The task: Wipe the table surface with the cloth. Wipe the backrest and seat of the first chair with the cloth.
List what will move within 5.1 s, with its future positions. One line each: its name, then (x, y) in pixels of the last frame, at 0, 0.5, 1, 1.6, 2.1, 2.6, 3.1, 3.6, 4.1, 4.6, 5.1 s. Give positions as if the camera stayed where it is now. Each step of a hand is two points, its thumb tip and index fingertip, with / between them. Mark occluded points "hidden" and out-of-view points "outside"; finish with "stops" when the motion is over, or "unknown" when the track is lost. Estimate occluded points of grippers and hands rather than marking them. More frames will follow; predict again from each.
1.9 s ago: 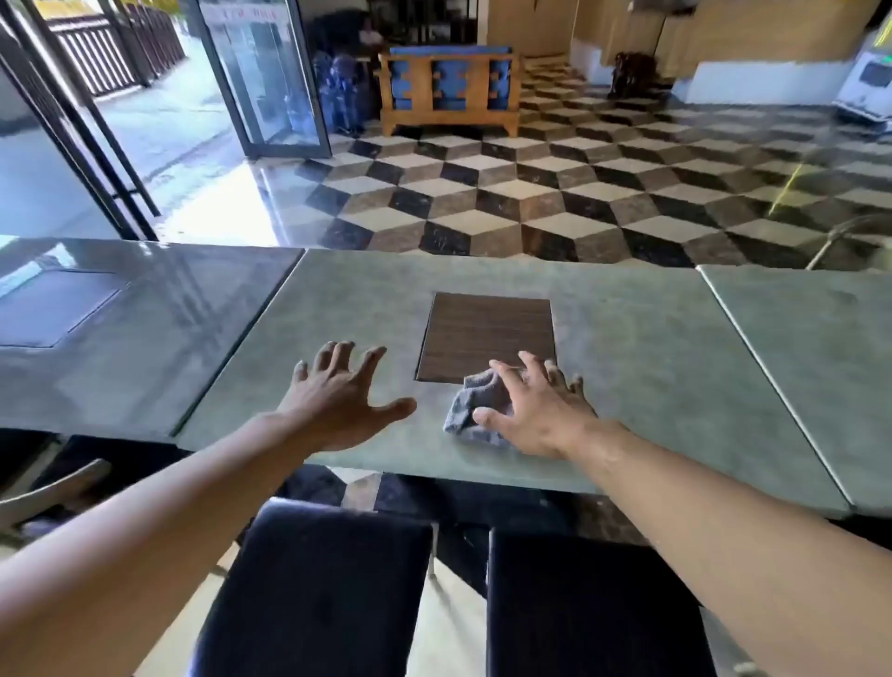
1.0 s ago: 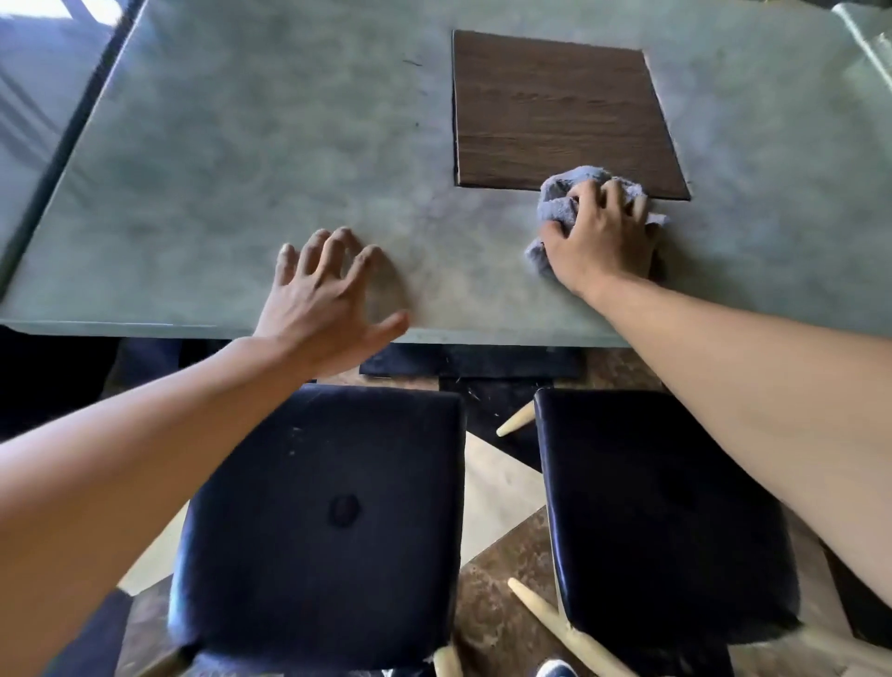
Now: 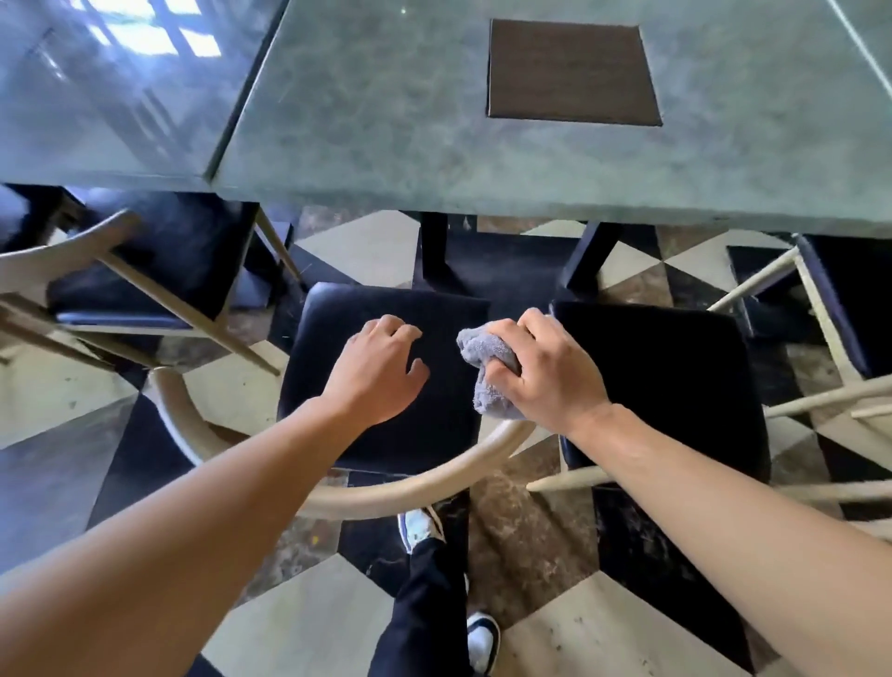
gray cleaning cloth: (495, 368) (503, 431) (436, 482) (499, 429) (376, 490) (456, 462) (283, 484) (301, 478) (232, 429) (162, 390) (321, 493)
left hand: (420, 360)/(415, 331) (303, 443)/(285, 469) (305, 450)/(282, 479) (300, 444)/(279, 479) (293, 443)/(273, 478) (236, 404)/(211, 436) (231, 404)/(206, 435) (147, 365)/(168, 389) (114, 335)/(137, 374) (74, 388)/(114, 388) (123, 373)/(129, 376)
right hand: (493, 358)/(493, 336) (470, 448)/(479, 436) (360, 482)/(382, 484) (469, 415)/(488, 435) (308, 472)/(323, 492) (415, 455)/(428, 475) (182, 518)/(233, 451) (234, 520)/(251, 450) (184, 432)/(200, 405) (120, 397)/(137, 357) (242, 503)/(296, 492)

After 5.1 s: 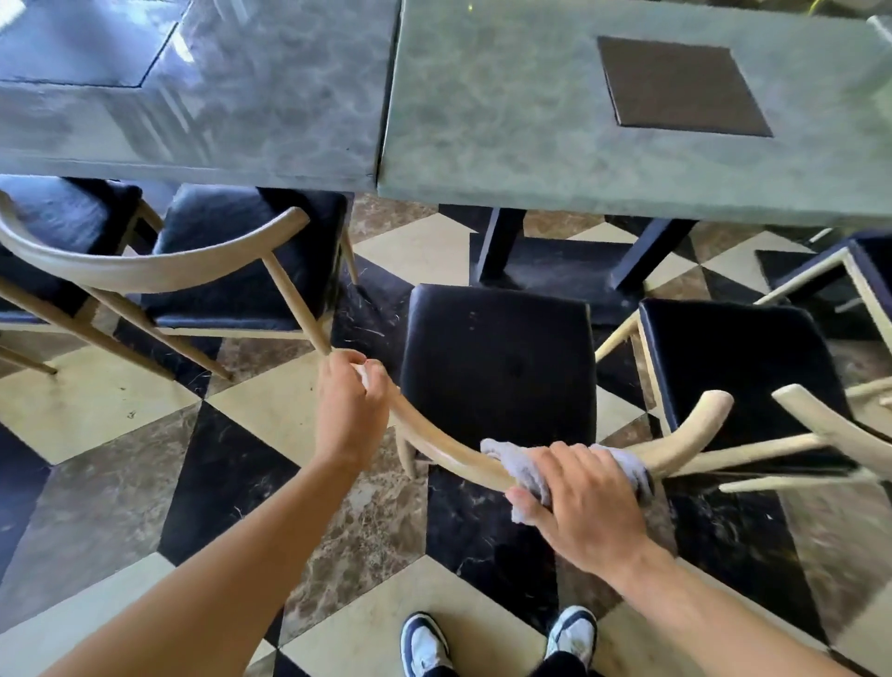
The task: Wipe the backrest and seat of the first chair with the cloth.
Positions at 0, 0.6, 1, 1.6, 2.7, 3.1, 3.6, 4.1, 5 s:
gray cleaning cloth: (564, 472) (693, 411) (704, 409) (650, 458) (612, 461) (544, 439) (420, 408) (402, 422) (406, 419)
left hand: (374, 362)/(372, 365) (483, 397)/(467, 431) (483, 394)/(469, 427) (498, 371)/(489, 387) (481, 362)/(475, 375) (407, 312)/(401, 326) (384, 312)/(385, 331) (379, 317)/(381, 335) (393, 334)/(391, 345)
right hand: (512, 481)/(540, 472) (656, 403)/(658, 421) (647, 439)/(677, 456) (639, 469)/(624, 465) (626, 475)/(620, 472) (536, 433)/(533, 433) (413, 386)/(389, 405) (411, 416)/(391, 432) (393, 414)/(389, 424)

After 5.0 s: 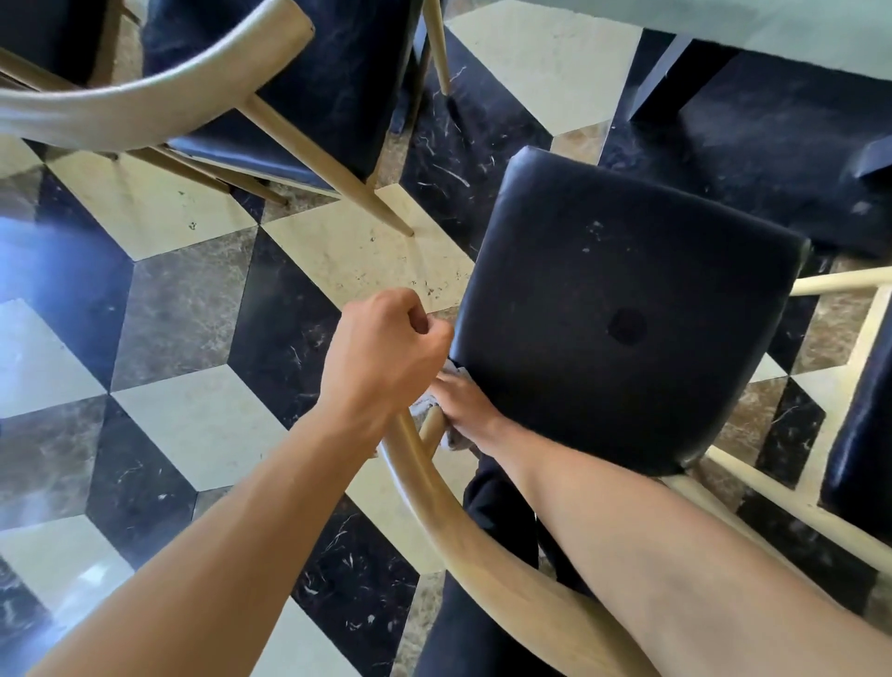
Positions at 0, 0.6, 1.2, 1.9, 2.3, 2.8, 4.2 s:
gray cleaning cloth: (439, 398) (478, 369) (532, 173) (488, 320) (472, 305) (535, 171) (794, 274)
left hand: (429, 317)/(419, 340) (427, 326)/(437, 328) (402, 319)/(409, 318) (393, 309)/(392, 309) (398, 318)/(400, 316) (419, 323)/(418, 329) (574, 217)/(573, 187)
right hand: (424, 383)/(415, 403) (473, 355)/(473, 355) (516, 137)/(528, 135) (437, 365)/(441, 350) (459, 325)/(455, 294) (528, 134)/(544, 119) (827, 236)/(808, 248)

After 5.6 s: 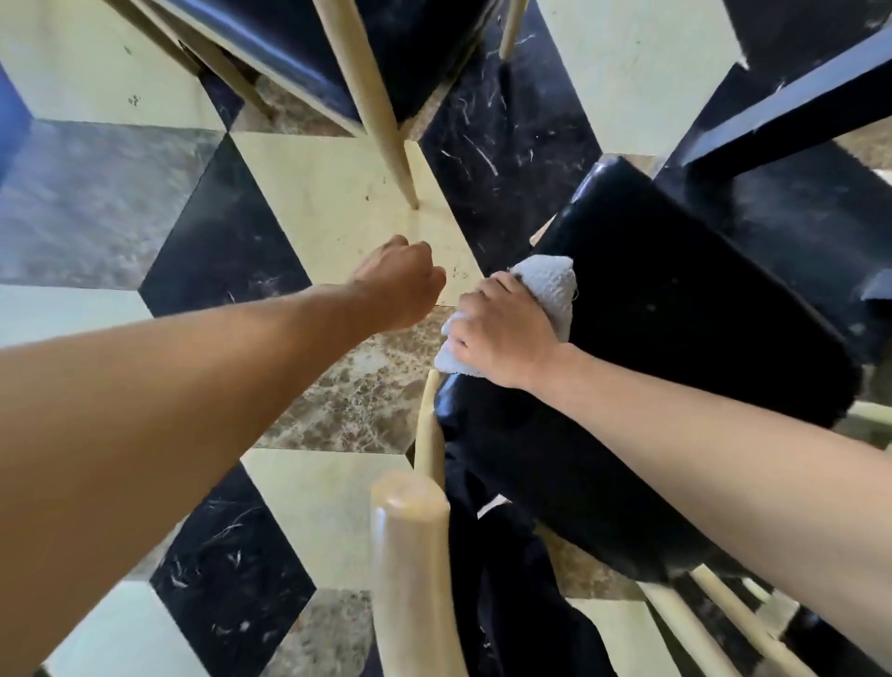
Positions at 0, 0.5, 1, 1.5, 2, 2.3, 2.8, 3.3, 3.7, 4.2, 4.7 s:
gray cleaning cloth: (519, 307) (520, 408) (512, 383) (516, 439) (534, 393) (666, 279) (538, 376) (810, 351) (789, 333) (739, 321) (688, 404)
left hand: (434, 259)/(420, 267) (465, 307)/(451, 309) (488, 301)/(464, 306) (508, 305)/(481, 308) (556, 314)/(545, 290) (570, 262)/(568, 250) (621, 261)/(623, 253) (659, 296)/(664, 266) (638, 308)/(652, 271) (650, 278)/(654, 262) (659, 303)/(661, 291)
right hand: (466, 343)/(479, 345) (505, 444)/(469, 433) (485, 420)/(469, 397) (485, 478)/(462, 473) (525, 417)/(493, 394) (651, 272)/(669, 229) (536, 393)/(498, 364) (793, 342)/(824, 314) (764, 318)/(795, 288) (723, 333)/(746, 277) (649, 418)/(662, 378)

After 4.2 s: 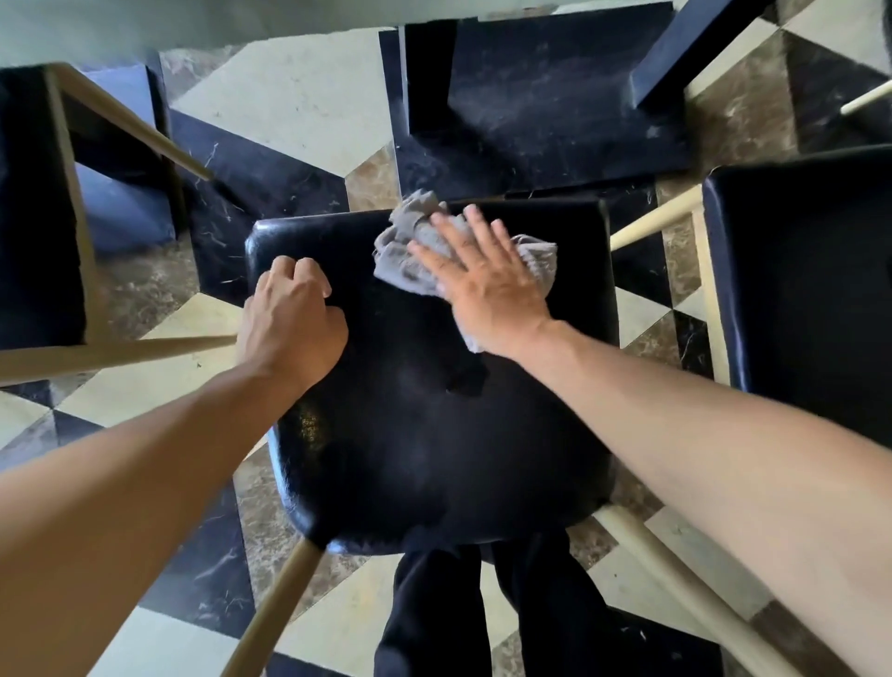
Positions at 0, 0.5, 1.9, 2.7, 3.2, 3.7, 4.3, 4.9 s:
gray cleaning cloth: (457, 261) (472, 360) (585, 401) (590, 381) (584, 441) (512, 455) (569, 406) (428, 492)
left hand: (321, 311)/(325, 290) (341, 325)/(348, 308) (459, 398)/(458, 360) (446, 429)/(441, 397) (381, 446)/(374, 417) (372, 450)/(361, 429) (356, 446)/(352, 431) (347, 452)/(347, 442)
right hand: (460, 277)/(423, 230) (450, 397)/(434, 357) (591, 357)/(612, 375) (572, 412)/(591, 360) (558, 467)/(594, 417) (488, 503)/(495, 458) (549, 427)/(580, 385) (412, 557)/(402, 513)

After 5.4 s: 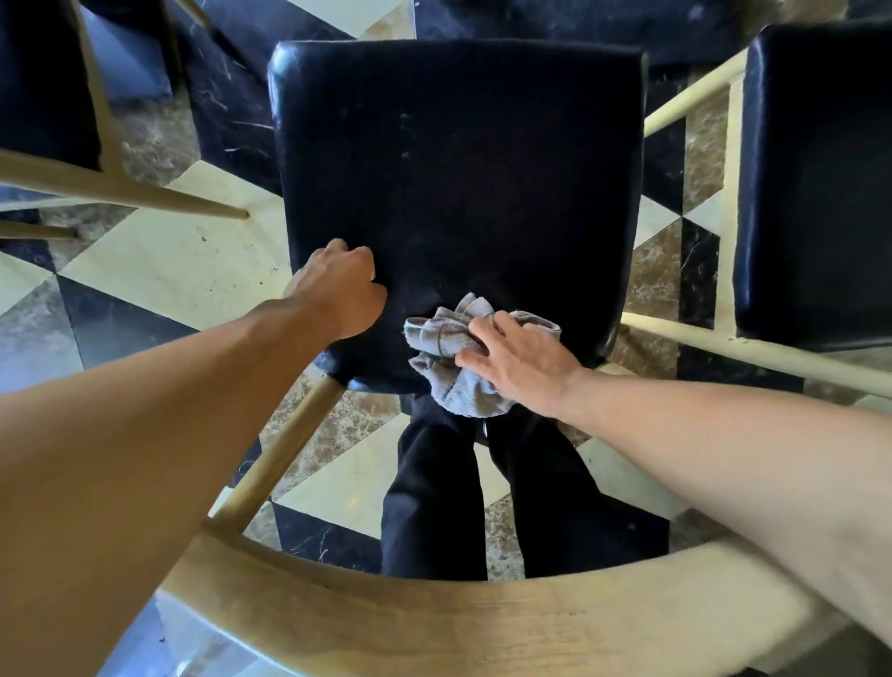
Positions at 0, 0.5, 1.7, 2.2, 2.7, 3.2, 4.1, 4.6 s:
gray cleaning cloth: (471, 355) (572, 311) (587, 60) (470, 50) (300, 64) (282, 117) (334, 305) (348, 81)
left hand: (372, 282)/(368, 276) (393, 247)/(392, 242) (449, 160)/(435, 107) (385, 164)/(368, 134) (212, 142)/(215, 155) (202, 217)/(210, 233) (219, 238)/(236, 276) (272, 144)/(269, 180)
right hand: (499, 366)/(463, 349) (629, 312)/(581, 300) (582, 84)/(578, 37) (445, 46)/(448, 25) (267, 67)/(273, 53) (255, 198)/(287, 189) (370, 353)/(319, 335) (361, 141)/(327, 86)

